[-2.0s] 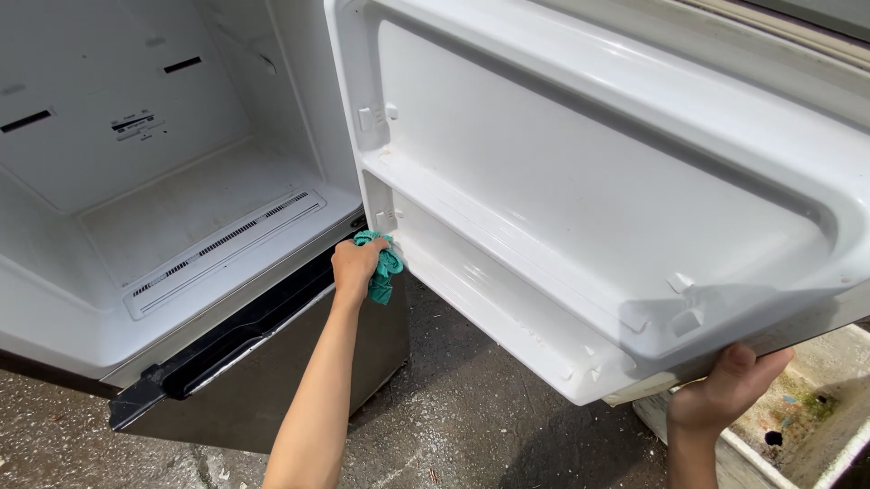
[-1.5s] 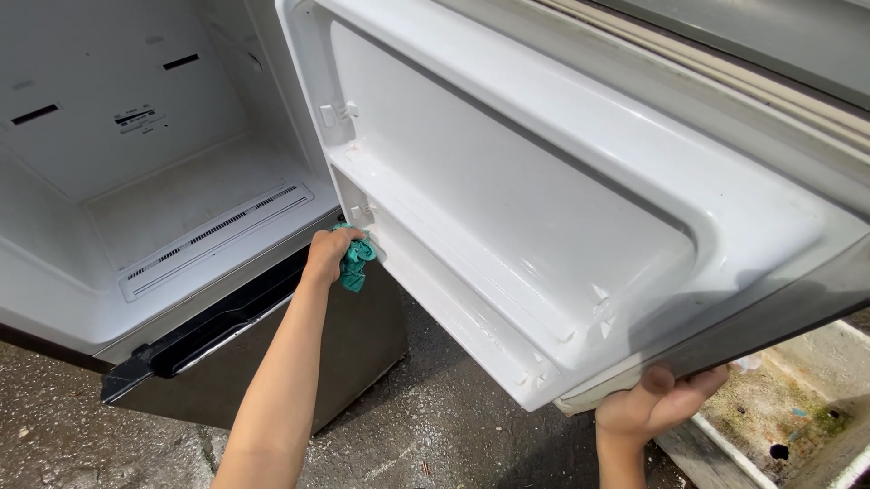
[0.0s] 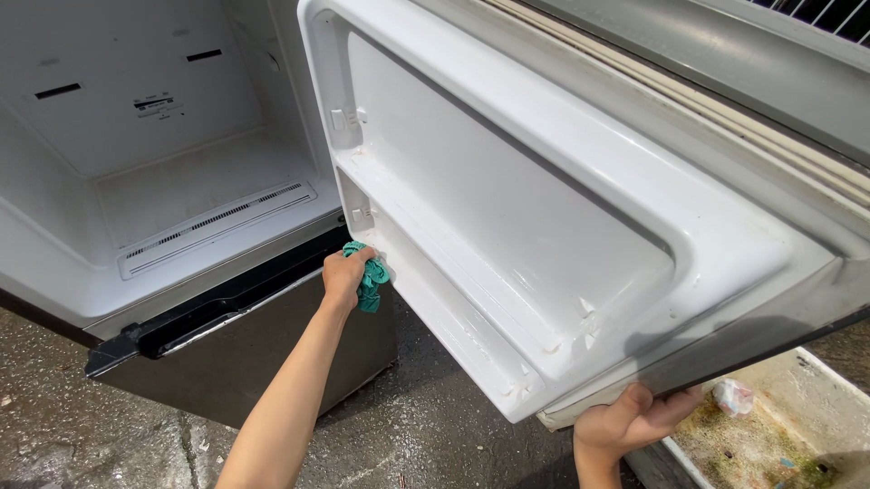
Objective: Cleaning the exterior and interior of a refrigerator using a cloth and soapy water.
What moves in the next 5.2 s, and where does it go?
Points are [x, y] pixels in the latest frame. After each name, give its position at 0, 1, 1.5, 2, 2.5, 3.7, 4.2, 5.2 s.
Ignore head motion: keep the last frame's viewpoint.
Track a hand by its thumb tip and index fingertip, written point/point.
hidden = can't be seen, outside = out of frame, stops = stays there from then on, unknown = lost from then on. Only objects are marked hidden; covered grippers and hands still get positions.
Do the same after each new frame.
teal cleaning cloth: [370, 274] [373, 279] [384, 290] [364, 268] [372, 265] [351, 294] [365, 300] [378, 234]
freezer door with white inner liner: [523, 211] [515, 218] [518, 219] [521, 220] [526, 218] [541, 199] [549, 199] hidden
left hand: [373, 246]/[349, 250] [372, 253]/[364, 264] [385, 266]/[375, 269] [368, 245]/[355, 258] [370, 246]/[363, 258] [362, 287]/[358, 250] [377, 290]/[377, 282] [374, 242]/[373, 228]
right hand: [647, 385]/[688, 359] [634, 402]/[663, 381] [641, 400]/[666, 380] [637, 403]/[665, 378] [636, 406]/[659, 380] [660, 357]/[695, 322] [667, 353]/[703, 319] unknown

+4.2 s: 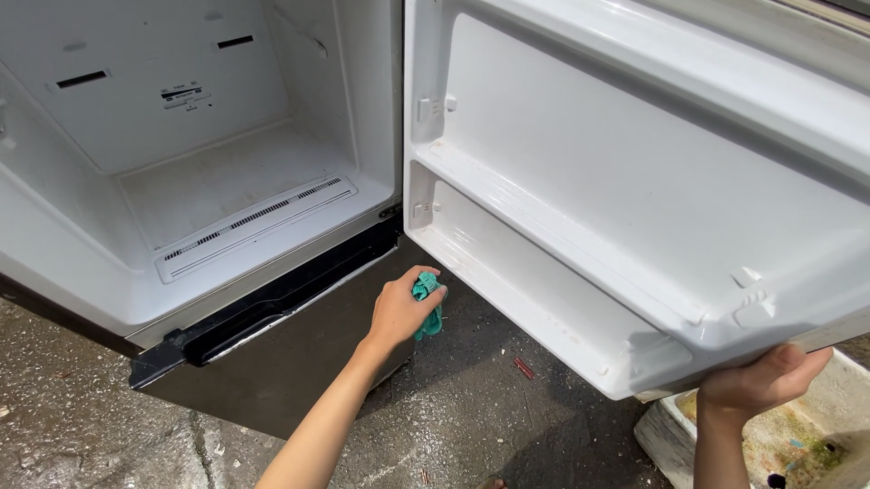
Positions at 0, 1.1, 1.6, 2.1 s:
teal cleaning cloth: [428, 299] [430, 230] [433, 232] [412, 239]
freezer door with white inner liner: [639, 190] hidden [611, 209] [611, 207]
left hand: [442, 288]/[439, 279] [425, 238]/[426, 223] [430, 243]/[429, 228] [417, 232]/[410, 222]

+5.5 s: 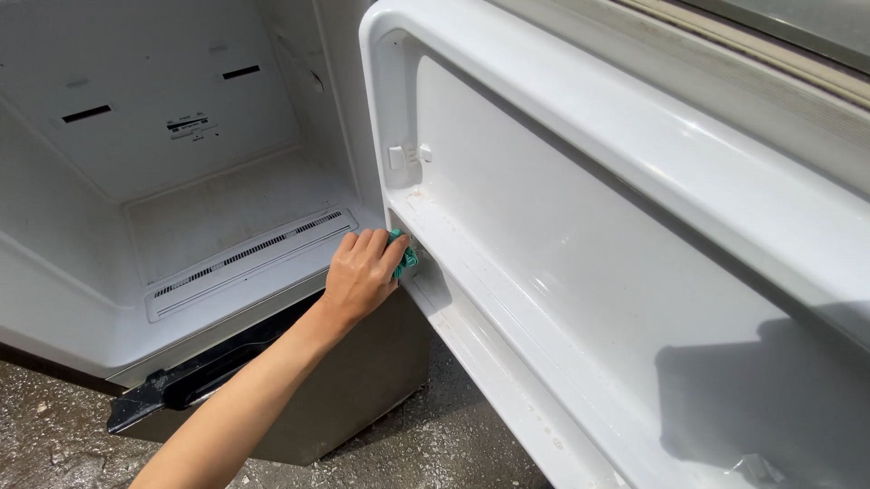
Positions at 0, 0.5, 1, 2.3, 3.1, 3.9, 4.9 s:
teal cleaning cloth: [404, 254] [414, 251] [409, 255] [397, 278] [440, 379] [602, 451] [559, 473]
freezer door with white inner liner: hidden hidden [609, 267] [641, 249] [632, 228] [649, 212] [609, 244]
left hand: [386, 259]/[402, 243] [396, 251]/[410, 243] [384, 256]/[405, 237] [380, 276]/[414, 222] [445, 364]/[443, 345] [607, 455]/[606, 425] [566, 477]/[569, 463]

